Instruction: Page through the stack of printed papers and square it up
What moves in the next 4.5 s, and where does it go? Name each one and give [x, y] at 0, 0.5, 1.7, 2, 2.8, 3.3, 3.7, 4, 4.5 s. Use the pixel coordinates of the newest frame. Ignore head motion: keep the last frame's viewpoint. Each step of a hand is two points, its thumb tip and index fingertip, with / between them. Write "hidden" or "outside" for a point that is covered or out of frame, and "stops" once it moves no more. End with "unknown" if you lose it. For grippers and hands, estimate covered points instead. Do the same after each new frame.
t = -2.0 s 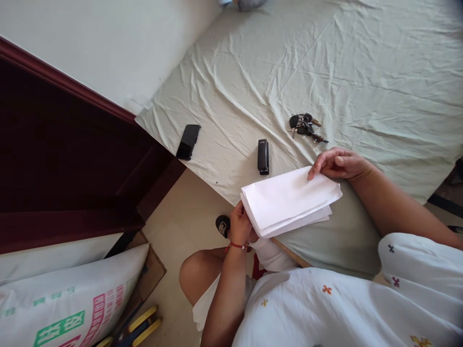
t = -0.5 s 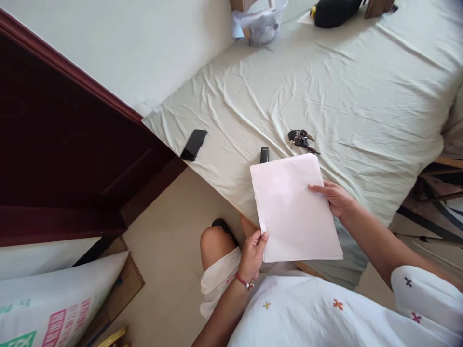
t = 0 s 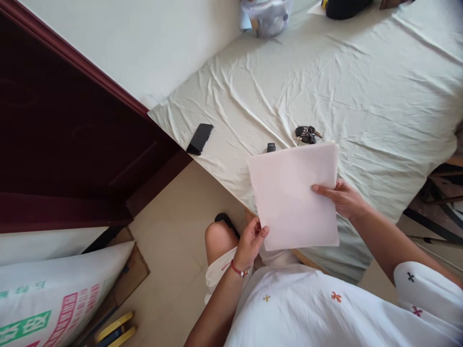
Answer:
stack of printed papers: [295, 198] [301, 170] [294, 212] [296, 218] [300, 217] [301, 216] stops
left hand: [270, 225]/[271, 219] [271, 187]/[268, 175] [265, 182]/[266, 170] [266, 177]/[264, 175] [272, 173]/[274, 176] [264, 168]/[263, 175] [265, 170]/[265, 174] [263, 169]/[265, 172] [260, 173]/[273, 166]
right hand: [312, 187]/[311, 189] [318, 178]/[316, 168] [311, 202]/[307, 205] [312, 197]/[308, 202] [319, 188]/[314, 194] [314, 187]/[317, 191] [316, 184]/[317, 189] stops

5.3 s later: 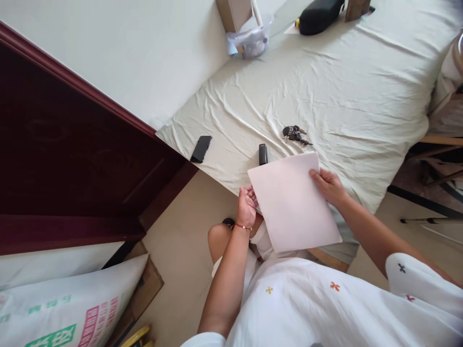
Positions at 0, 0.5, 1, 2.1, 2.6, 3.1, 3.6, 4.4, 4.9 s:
stack of printed papers: [293, 202] [287, 223] [289, 226] [276, 223] [283, 223] [283, 224] [285, 224] [277, 225] [281, 224]
blank white top sheet: hidden hidden hidden hidden [379, 175] [312, 197] [293, 218] [313, 177] [368, 187]
left hand: [241, 185]/[255, 186] [271, 236]/[271, 229] [279, 256]/[279, 244] [268, 247]/[271, 237] [267, 247]/[269, 237] [267, 245]/[269, 236] [269, 246]/[271, 240] [263, 244]/[268, 237] [263, 244]/[268, 237]
right hand: [309, 173]/[305, 179] [296, 192]/[295, 191] [298, 196]/[308, 200] unknown

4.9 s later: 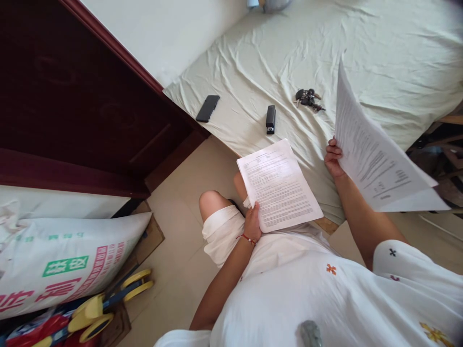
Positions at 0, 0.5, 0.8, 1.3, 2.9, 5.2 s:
stack of printed papers: [279, 187] [280, 187] [281, 187] [268, 190] [267, 190] [281, 188]
blank white top sheet: [376, 154] [337, 137] [338, 141] [301, 168] [313, 151] [338, 148]
left hand: [259, 202]/[264, 199] [263, 205]/[264, 201] [265, 205]/[265, 200] [266, 206]/[265, 201] [259, 203]/[262, 200] [268, 206]/[266, 200]
right hand: [337, 139]/[331, 143] [333, 137]/[330, 140] [333, 137]/[331, 137] [313, 149]/[313, 147] [325, 142]/[326, 142] [333, 140]/[332, 141]

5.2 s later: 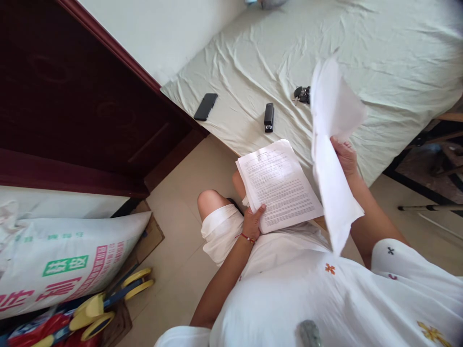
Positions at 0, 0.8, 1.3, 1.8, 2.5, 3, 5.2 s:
stack of printed papers: [279, 187] [283, 186] [284, 186] [270, 190] [282, 185] [281, 185] [267, 190]
blank white top sheet: [336, 147] [291, 180] [293, 181] [320, 157] [291, 171] [289, 174] [315, 156]
left hand: [266, 205]/[264, 199] [270, 209]/[265, 203] [256, 202]/[258, 200] [255, 200]/[258, 197] unknown
right hand: [331, 138]/[330, 139] [298, 159]/[298, 157] [301, 158]/[303, 159] [322, 142]/[320, 141] [301, 155]/[304, 159] [301, 153]/[306, 157] [318, 143]/[318, 141]

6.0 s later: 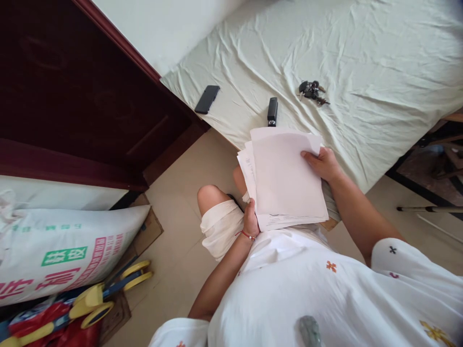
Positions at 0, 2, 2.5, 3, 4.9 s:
blank white top sheet: [289, 176] hidden [295, 167] [291, 168] [352, 126]

